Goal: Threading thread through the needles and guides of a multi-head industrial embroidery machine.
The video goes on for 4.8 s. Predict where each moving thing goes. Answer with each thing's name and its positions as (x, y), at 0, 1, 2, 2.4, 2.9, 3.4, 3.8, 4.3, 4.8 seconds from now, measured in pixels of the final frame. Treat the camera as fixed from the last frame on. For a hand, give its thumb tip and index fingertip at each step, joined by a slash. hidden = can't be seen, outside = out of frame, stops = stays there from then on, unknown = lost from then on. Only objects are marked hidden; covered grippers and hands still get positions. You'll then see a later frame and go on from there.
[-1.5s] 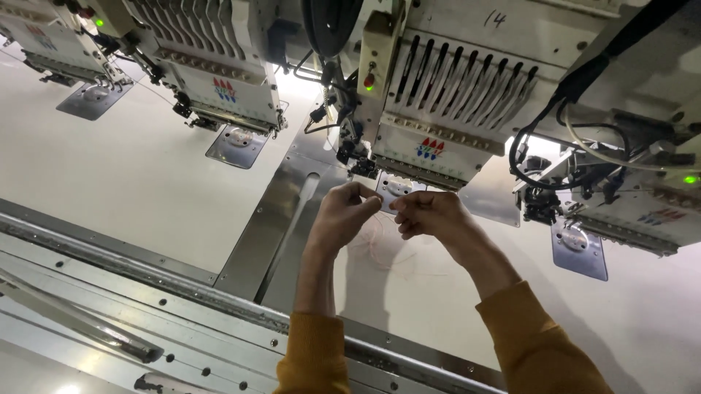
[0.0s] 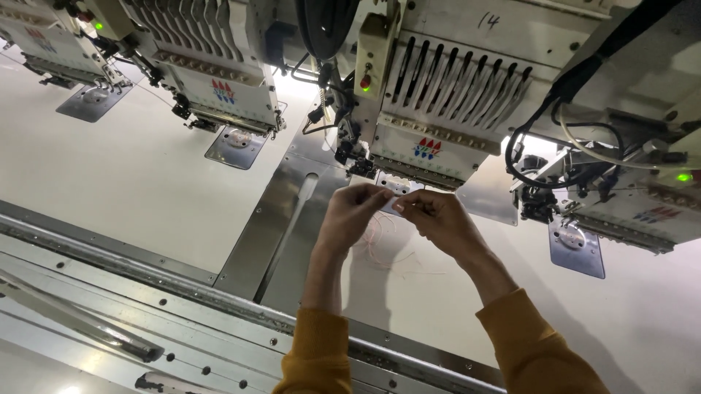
left hand: (396, 190)/(394, 194) (391, 180)/(391, 213) (379, 193)/(379, 205) (358, 177)/(366, 205) (379, 185)/(383, 215) (382, 200)/(386, 201) (379, 192)/(379, 201) (365, 173)/(368, 198) (372, 177)/(376, 213)

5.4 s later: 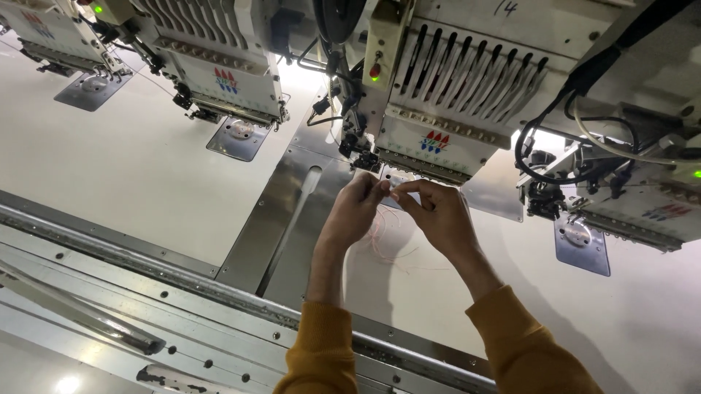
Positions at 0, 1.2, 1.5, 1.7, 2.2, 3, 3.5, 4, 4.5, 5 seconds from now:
left hand: (386, 184)/(384, 193) (370, 166)/(376, 215) (379, 180)/(384, 202) (379, 185)/(384, 191) (386, 193)/(385, 192) (387, 193)/(376, 206) (384, 199)/(382, 199) (385, 199)/(384, 197) stops

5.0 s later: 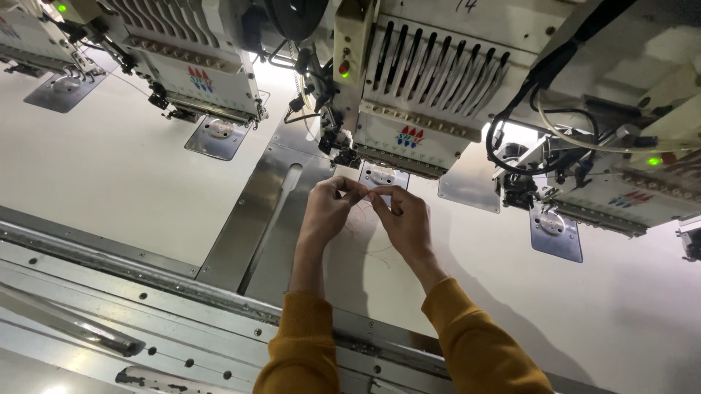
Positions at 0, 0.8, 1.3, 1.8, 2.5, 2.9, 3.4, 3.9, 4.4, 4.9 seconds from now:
left hand: (363, 192)/(365, 189) (367, 193)/(365, 193) (365, 190)/(362, 197) (341, 164)/(350, 191) (344, 165)/(353, 192) (347, 165)/(355, 193) (348, 164)/(356, 193) (356, 180)/(357, 174) (372, 166)/(371, 170) (368, 168)/(371, 177)
right hand: (374, 196)/(374, 193) (373, 201)/(371, 199) (375, 202)/(373, 199) (372, 181)/(375, 181) (379, 177)/(377, 175) (379, 177)/(379, 175) (378, 177)/(379, 174) (383, 174)/(385, 173) stops

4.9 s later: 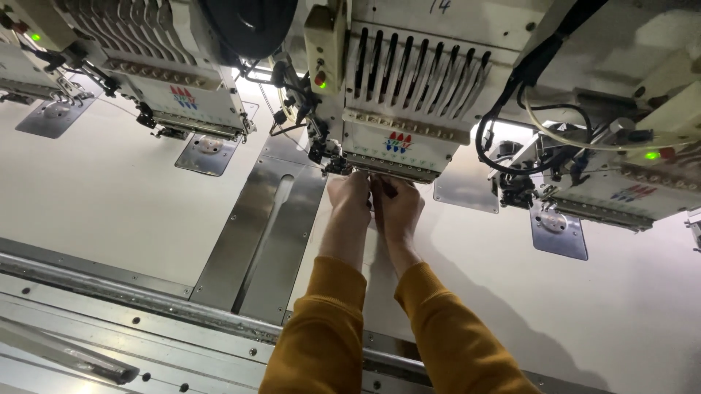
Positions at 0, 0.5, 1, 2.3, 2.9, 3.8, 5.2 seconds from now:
thin red thread: (363, 215) (363, 215) (360, 213) (346, 234) hidden hidden hidden
left hand: (363, 174)/(366, 182) (347, 174)/(355, 187) (309, 181)/(315, 184) (326, 190)/(334, 193) (418, 303)/(375, 245) (362, 277)/(357, 245) (318, 144)/(323, 154)
right hand: (374, 179)/(380, 177) (370, 182)/(374, 174) (373, 190)/(370, 188) (382, 186)/(375, 176) (425, 245)/(415, 223) (416, 256)/(400, 237) (291, 120)/(310, 146)

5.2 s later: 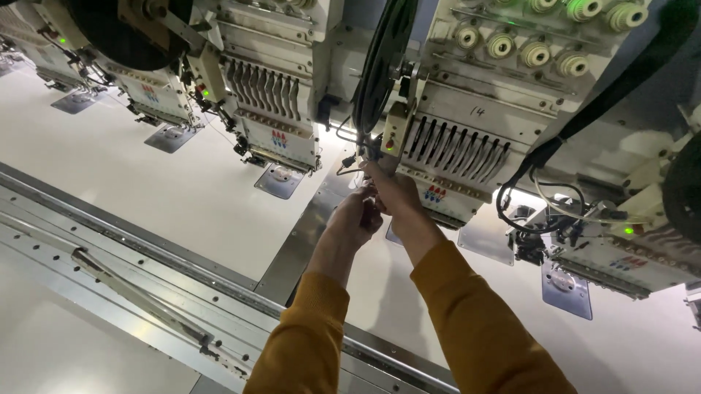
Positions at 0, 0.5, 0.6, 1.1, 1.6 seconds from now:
thin red thread: hidden hidden hidden (349, 224) (350, 239)
left hand: (373, 186)/(376, 194) (359, 176)/(361, 186) (357, 176)/(359, 184) (352, 194)/(355, 194) (402, 293)/(392, 264)
right hand: (363, 168)/(371, 188) (352, 156)/(360, 174) (349, 154)/(362, 169) (361, 174)/(369, 180) (413, 293)/(406, 264)

